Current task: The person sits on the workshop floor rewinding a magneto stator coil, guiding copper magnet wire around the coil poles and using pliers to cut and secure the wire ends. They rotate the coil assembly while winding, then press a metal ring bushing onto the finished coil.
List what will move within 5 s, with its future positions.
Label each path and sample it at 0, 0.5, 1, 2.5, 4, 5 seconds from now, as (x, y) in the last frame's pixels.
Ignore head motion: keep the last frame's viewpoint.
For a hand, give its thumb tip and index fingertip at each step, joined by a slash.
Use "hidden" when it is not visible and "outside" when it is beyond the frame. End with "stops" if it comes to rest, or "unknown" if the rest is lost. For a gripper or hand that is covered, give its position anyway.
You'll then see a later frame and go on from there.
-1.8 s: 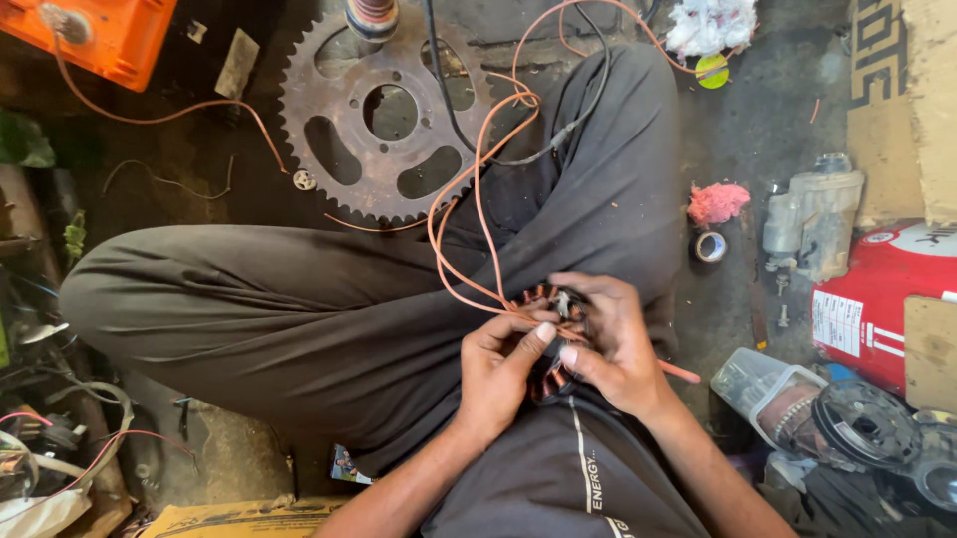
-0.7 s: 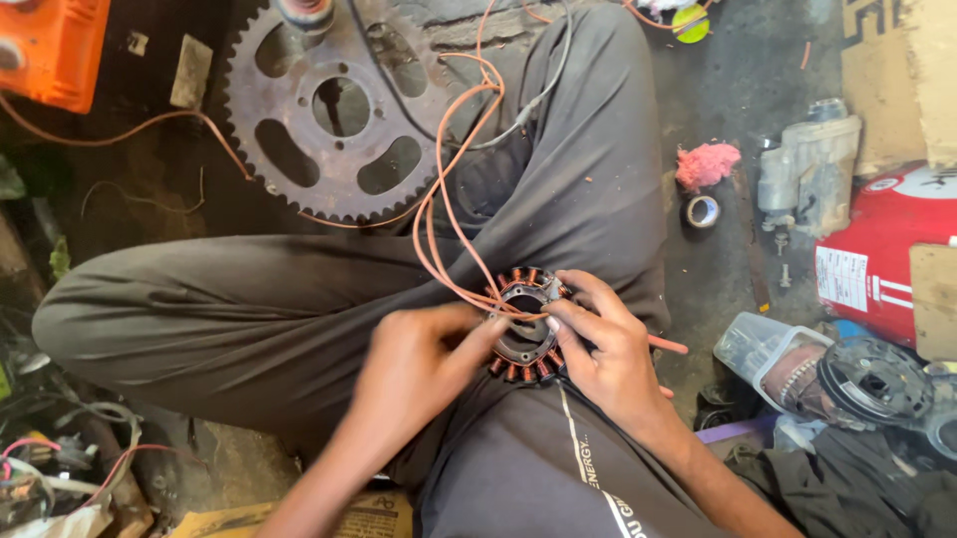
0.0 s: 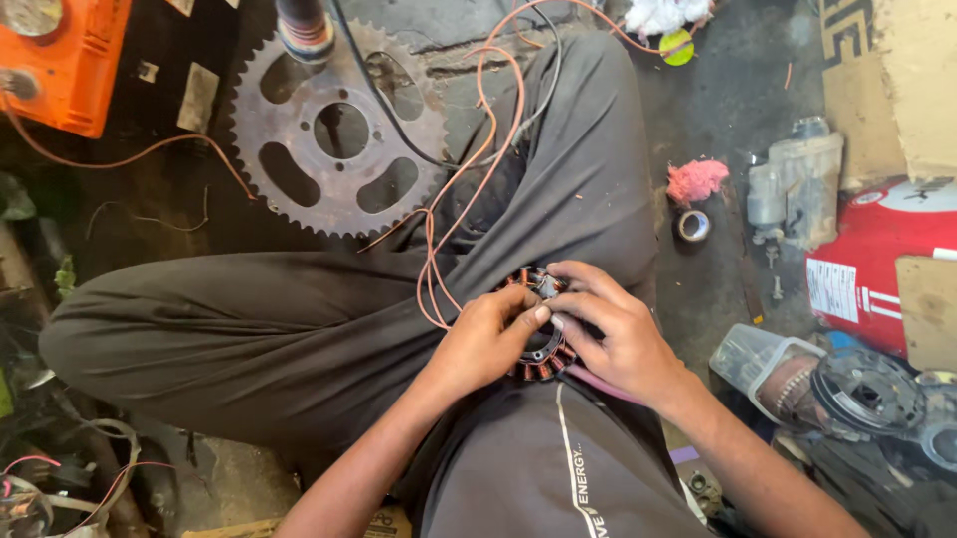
copper-wound stator coil with orange lead wires: (535, 323) (536, 324) (532, 328) (511, 317) (518, 311) (520, 310)
black electrical tape roll: (692, 227) (692, 227) (692, 227) (541, 350) (538, 344) (548, 351)
left hand: (544, 314)/(538, 319) (550, 309)/(551, 322) (544, 321)/(549, 330) (510, 318)/(507, 313) (516, 313)/(520, 329) (513, 307)/(513, 297)
right hand: (564, 322)/(553, 302) (569, 325)/(578, 292) (583, 313)/(590, 283) (541, 346)/(550, 334) (541, 338)/(553, 329) (563, 340)/(561, 346)

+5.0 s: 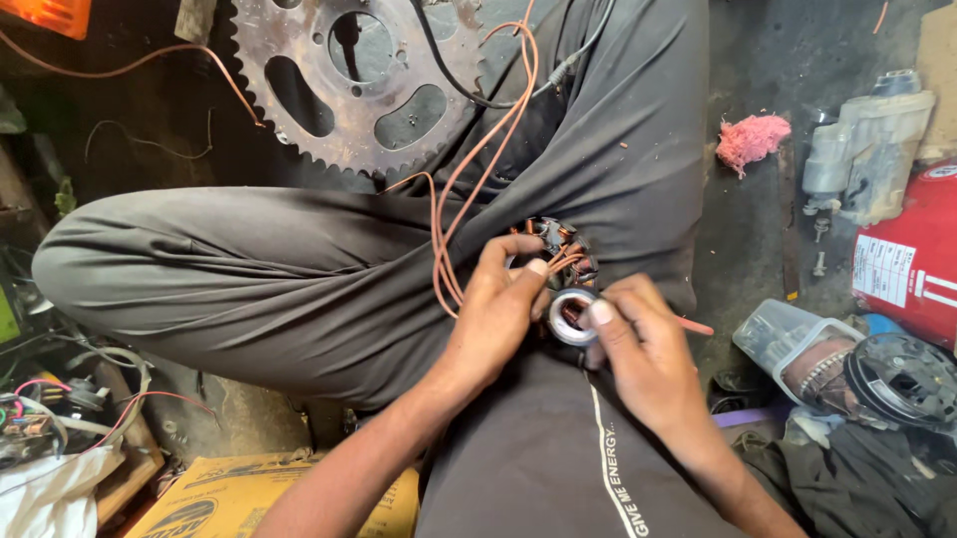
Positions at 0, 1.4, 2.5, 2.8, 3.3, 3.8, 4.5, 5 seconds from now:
black electrical tape roll: (574, 315) (587, 287) (549, 276) (543, 261) (567, 289) (568, 282) (591, 282) (549, 255)
left hand: (540, 266)/(540, 254) (560, 289)/(553, 284) (557, 304)/(564, 287) (559, 300)/(565, 279) (565, 269)/(557, 260) (567, 250)/(548, 244) (556, 276)/(539, 277) (561, 295)/(548, 274)
right hand: (595, 306)/(590, 311) (582, 274)/(593, 283) (588, 259)/(560, 219) (584, 306)/(598, 274) (564, 319)/(592, 274) (554, 320)/(559, 287) (594, 328)/(596, 295) (590, 270)/(575, 248)

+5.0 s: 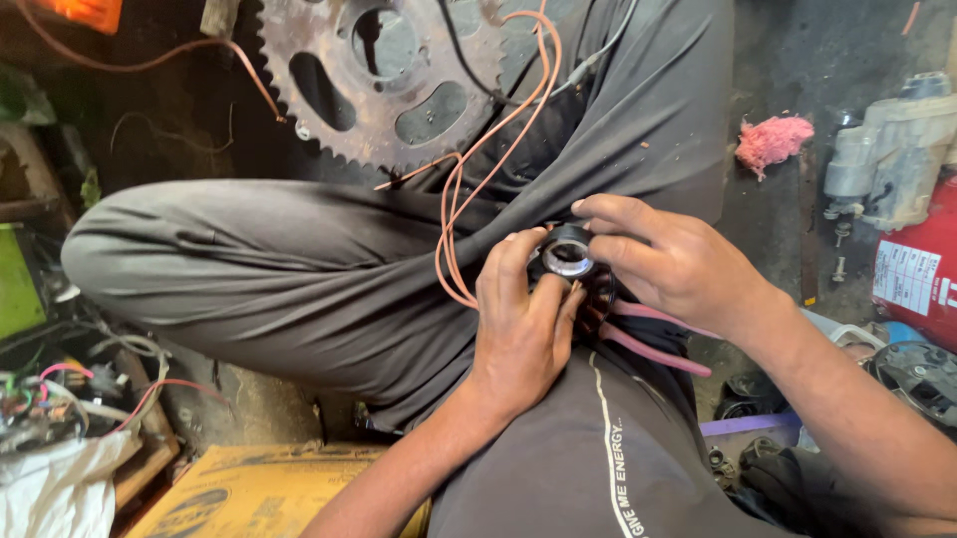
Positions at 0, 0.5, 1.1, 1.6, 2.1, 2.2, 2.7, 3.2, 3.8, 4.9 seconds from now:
copper-wound stator coil with orange lead wires: (565, 275) (570, 272) (572, 269) (573, 267) (565, 271) (562, 265) (569, 271) (573, 242) (652, 180) (693, 168)
black electrical tape roll: (567, 254) (572, 255) (561, 273) (552, 289) (556, 255) (555, 255) (570, 273) (578, 241) (587, 206) (750, 189)
left hand: (577, 294)/(565, 273) (596, 291)/(575, 263) (631, 298)/(592, 271) (577, 293)/(551, 265) (556, 281)/(547, 279) (563, 287)/(546, 282) (567, 265)/(580, 244) (588, 395)/(611, 380) (610, 317)/(593, 270) (711, 198)/(714, 209)
right hand: (608, 269)/(593, 247) (605, 278)/(597, 251) (586, 295)/(604, 246) (571, 317)/(574, 245) (571, 294)/(595, 246) (575, 295)/(587, 247) (549, 283)/(586, 220) (578, 313)/(591, 266) (657, 237)/(673, 211) (750, 209)/(784, 179)

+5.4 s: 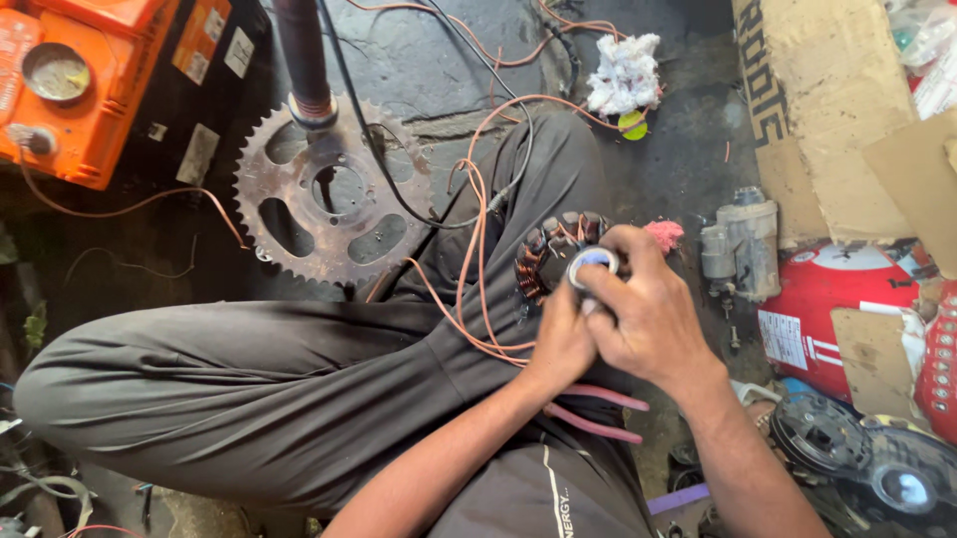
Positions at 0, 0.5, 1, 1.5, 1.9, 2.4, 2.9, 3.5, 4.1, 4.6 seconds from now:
copper-wound stator coil with orange lead wires: (565, 254) (564, 262) (570, 264) (570, 268) (565, 261) (569, 265) (568, 276) (577, 271) (570, 267) (562, 256)
black electrical tape roll: (594, 271) (558, 277) (570, 276) (598, 289) (607, 272) (605, 284) (575, 300) (610, 283) (618, 283) (553, 270)
left hand: (602, 295)/(605, 280) (567, 268)/(620, 289) (577, 276)/(615, 320) (584, 333)/(571, 320) (584, 291)/(595, 303) (603, 302)/(616, 304) (591, 301)/(641, 320) (588, 290)/(631, 350) (601, 305)/(621, 324) (592, 293)/(599, 298)
right hand: (590, 303)/(587, 271) (621, 268)/(606, 240) (610, 294)/(606, 258) (598, 301)/(612, 274) (616, 286)/(627, 256) (605, 304)/(606, 278) (623, 284)/(612, 257) (622, 301)/(614, 266) (622, 293)/(632, 261) (566, 293)/(563, 248)

